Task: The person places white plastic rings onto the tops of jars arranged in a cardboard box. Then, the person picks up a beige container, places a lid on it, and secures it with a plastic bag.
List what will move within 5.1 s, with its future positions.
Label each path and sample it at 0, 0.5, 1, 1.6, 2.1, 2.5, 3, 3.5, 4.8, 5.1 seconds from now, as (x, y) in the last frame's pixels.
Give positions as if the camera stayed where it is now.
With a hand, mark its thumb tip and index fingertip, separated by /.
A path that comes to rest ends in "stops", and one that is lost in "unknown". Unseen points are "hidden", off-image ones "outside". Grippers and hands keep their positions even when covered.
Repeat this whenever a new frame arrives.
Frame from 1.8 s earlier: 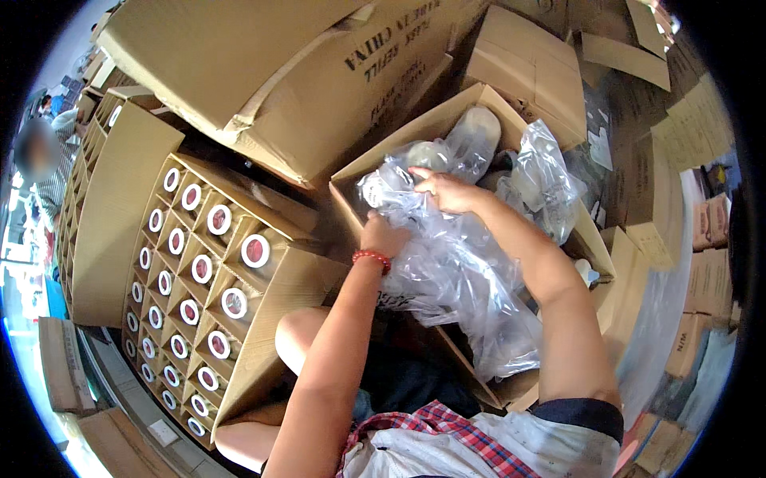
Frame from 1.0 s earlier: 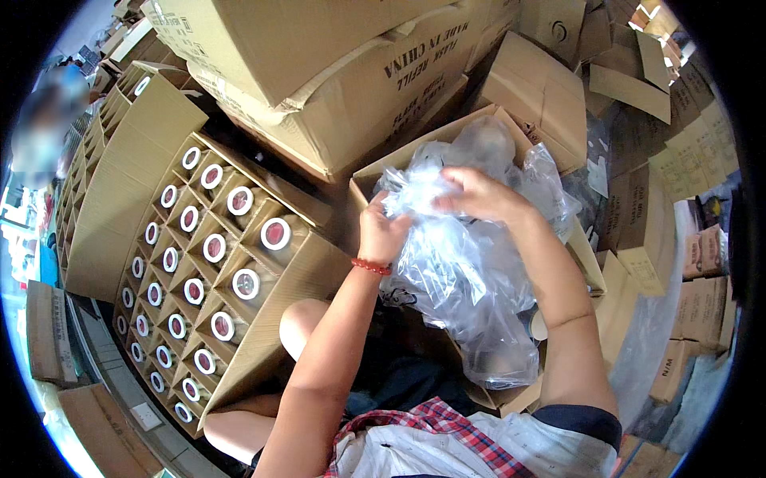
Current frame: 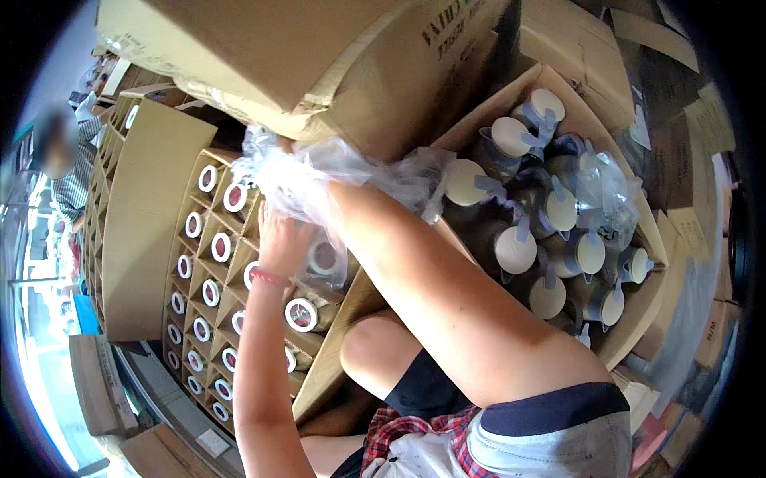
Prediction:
bunch of clear plastic bags: (329, 182) (346, 200) (340, 179) (387, 168) (350, 201) (311, 186) stops
clear plastic bag: (602, 195) (602, 195) (601, 193) (298, 171) hidden hidden hidden hidden hidden hidden
beige flask jug with blue handle: hidden (567, 340) (567, 340) (567, 340) (567, 340) (565, 336) (484, 395) outside (316, 442) (344, 458)
round gray screw lid: hidden hidden hidden hidden hidden hidden (366, 351) outside (295, 447) (295, 456)
left hand: (305, 222)/(292, 192) (301, 199)/(298, 189) (264, 196)/(260, 184) (315, 205)/(313, 156) (318, 184)/(318, 163) (260, 287)/(236, 251) outside/(310, 466) (292, 476)/(293, 464) outside/(285, 477) outside/(254, 423)
right hand: (280, 143)/(281, 136) (276, 261)/(262, 247) (607, 231)/(614, 211) (311, 199)/(316, 197) (593, 281)/(594, 271) (569, 311)/(570, 283) (600, 369)/(580, 312) outside (258, 380)/(283, 403) (278, 428)/(280, 425)

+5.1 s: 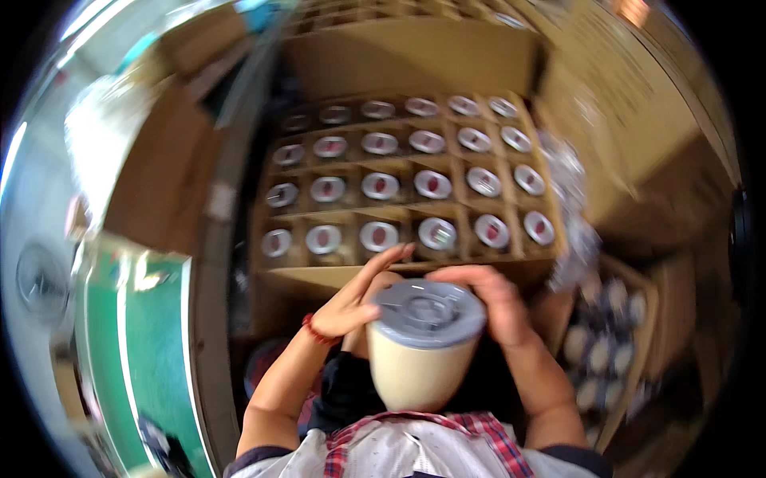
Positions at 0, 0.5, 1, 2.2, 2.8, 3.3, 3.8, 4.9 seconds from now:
round gray screw lid: (426, 311) (367, 224) (361, 192) (351, 200) (323, 217) (343, 215) (383, 206) (430, 282)
silvery glass flask liner with white ring: (536, 229) (536, 229) (548, 221) (431, 259) (417, 288) (421, 292) (425, 295) hidden
left hand: (381, 311)/(402, 246) (315, 212)/(326, 202) (385, 208)/(424, 210) (361, 213)/(381, 202) (299, 254)/(311, 237) (320, 254)/(316, 233) (372, 246)/(372, 226) (383, 269)/(408, 273)
right hand: (490, 275)/(446, 275) (478, 236)/(479, 226) (552, 227)/(557, 220) (446, 251)/(434, 217) (447, 307)/(427, 281) (419, 313)/(446, 286) (406, 234)/(415, 174) (478, 286)/(464, 280)

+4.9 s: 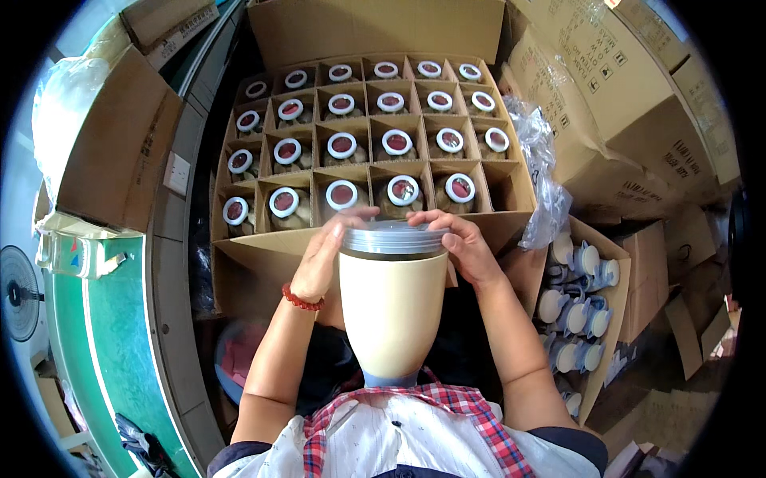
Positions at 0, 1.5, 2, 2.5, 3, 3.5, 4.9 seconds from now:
beige flask jug with blue handle: (391, 308) (389, 321) (401, 319) (396, 314) (389, 312) (383, 312) (411, 333)
round gray screw lid: (394, 237) (388, 252) (410, 262) (405, 250) (389, 249) (379, 250) (417, 262)
left hand: (341, 225)/(369, 230) (338, 252)/(361, 262) (381, 271)/(386, 273) (412, 258)/(413, 250) (356, 252)/(366, 252) (333, 247)/(350, 254) (418, 300)/(416, 284)
right hand: (447, 239)/(430, 234) (426, 253)/(415, 251) (456, 213)/(433, 260) (389, 194)/(357, 232) (396, 192)/(366, 228) (406, 214)/(387, 236) (411, 204)/(367, 238)

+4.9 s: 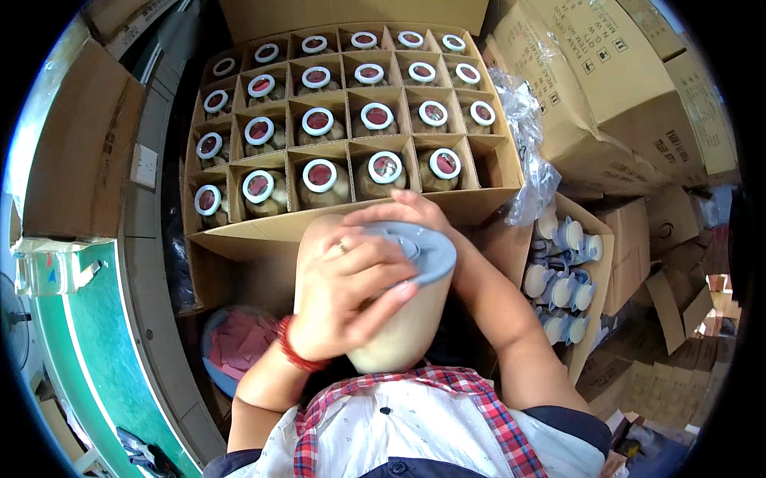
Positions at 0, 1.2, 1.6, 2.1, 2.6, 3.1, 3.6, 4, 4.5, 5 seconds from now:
clear plastic bag: hidden hidden hidden hidden hidden hidden (535, 179) (462, 165) (396, 193) (389, 241)
beige flask jug with blue handle: (401, 323) (370, 322) (380, 399) (423, 421) (410, 437) (418, 389) (403, 309) (404, 334) stops
round gray screw lid: (405, 251) (366, 265) (386, 343) (436, 370) (414, 413) (403, 345) (383, 237) stops
left hand: (409, 295)/(406, 278) (308, 294)/(328, 293) (308, 345)/(324, 355) (422, 390)/(399, 404) (373, 428)/(339, 421) (391, 423)/(372, 385) (332, 223)/(348, 237) (347, 145)/(348, 133) (308, 286)/(312, 271) (303, 290)/(300, 266)
right hand: (394, 187)/(347, 225) (379, 228)/(350, 237) (420, 335)/(382, 333) (435, 377)/(462, 354) (440, 407)/(425, 402) (442, 301)/(430, 253) (524, 182)/(524, 182) (431, 132)/(428, 122) (428, 278)/(448, 269) (428, 274)/(430, 272)

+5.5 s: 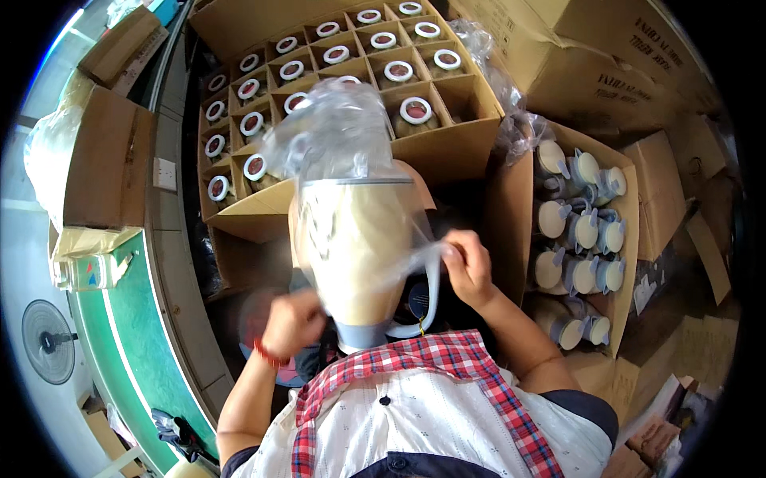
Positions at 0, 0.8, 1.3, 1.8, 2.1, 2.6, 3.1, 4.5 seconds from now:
clear plastic bag: (347, 191) (306, 193) (86, 340) (107, 369) (99, 361) (92, 349) stops
beige flask jug with blue handle: (361, 257) (323, 219) (86, 340) (103, 369) (97, 361) (90, 349) stops
round gray screw lid: (357, 182) (307, 157) hidden hidden hidden hidden hidden hidden
beige flask jug with blue handle: (559, 325) hidden hidden (591, 284) (526, 124) (367, 229) (305, 288) (340, 220)
round gray screw lid: hidden hidden hidden hidden hidden (360, 150) (276, 224) (330, 169)
left hand: (322, 311)/(325, 298) (323, 307)/(329, 297) (59, 399)/(60, 380) (91, 396)/(102, 387) (74, 370)/(78, 369) (305, 205)/(321, 187) (240, 199)/(257, 176) (289, 192)/(304, 160)
right hand: (441, 251)/(444, 250) (547, 281)/(543, 271) (555, 288)/(558, 268) (646, 249)/(639, 219) (615, 160)/(603, 101) (430, 236)/(440, 191) (271, 223)/(288, 236) (341, 111)/(302, 141)

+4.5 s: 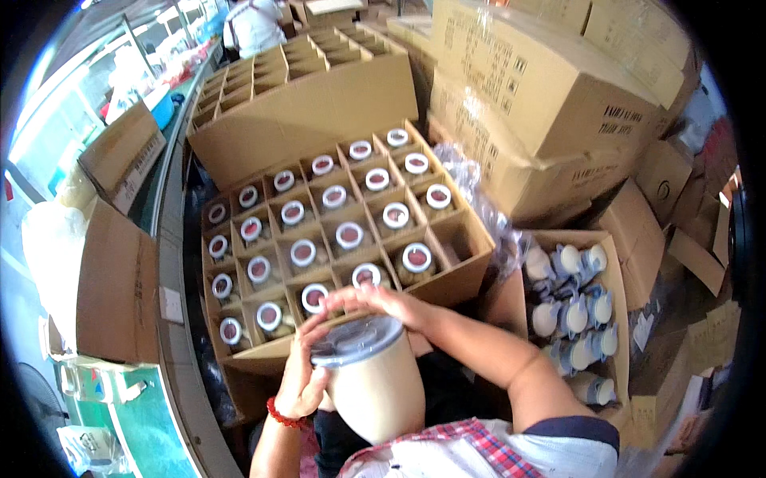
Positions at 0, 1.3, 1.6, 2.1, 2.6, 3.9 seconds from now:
round gray screw lid: (356, 339) (243, 306) (257, 295) (242, 289) (255, 299) (287, 292)
silvery glass flask liner with white ring: (415, 263) (413, 263) (408, 250) (302, 299) (338, 314) (348, 354)
left hand: (324, 364)/(327, 327) (268, 310)/(289, 320) (283, 297)/(316, 285) (262, 278)/(308, 259) (285, 297)/(307, 276) (291, 329)/(288, 310)
right hand: (362, 288)/(323, 311) (418, 275)/(422, 265) (413, 256)/(418, 245) (355, 316)/(319, 305) (336, 284)/(330, 268) (306, 303)/(318, 264)

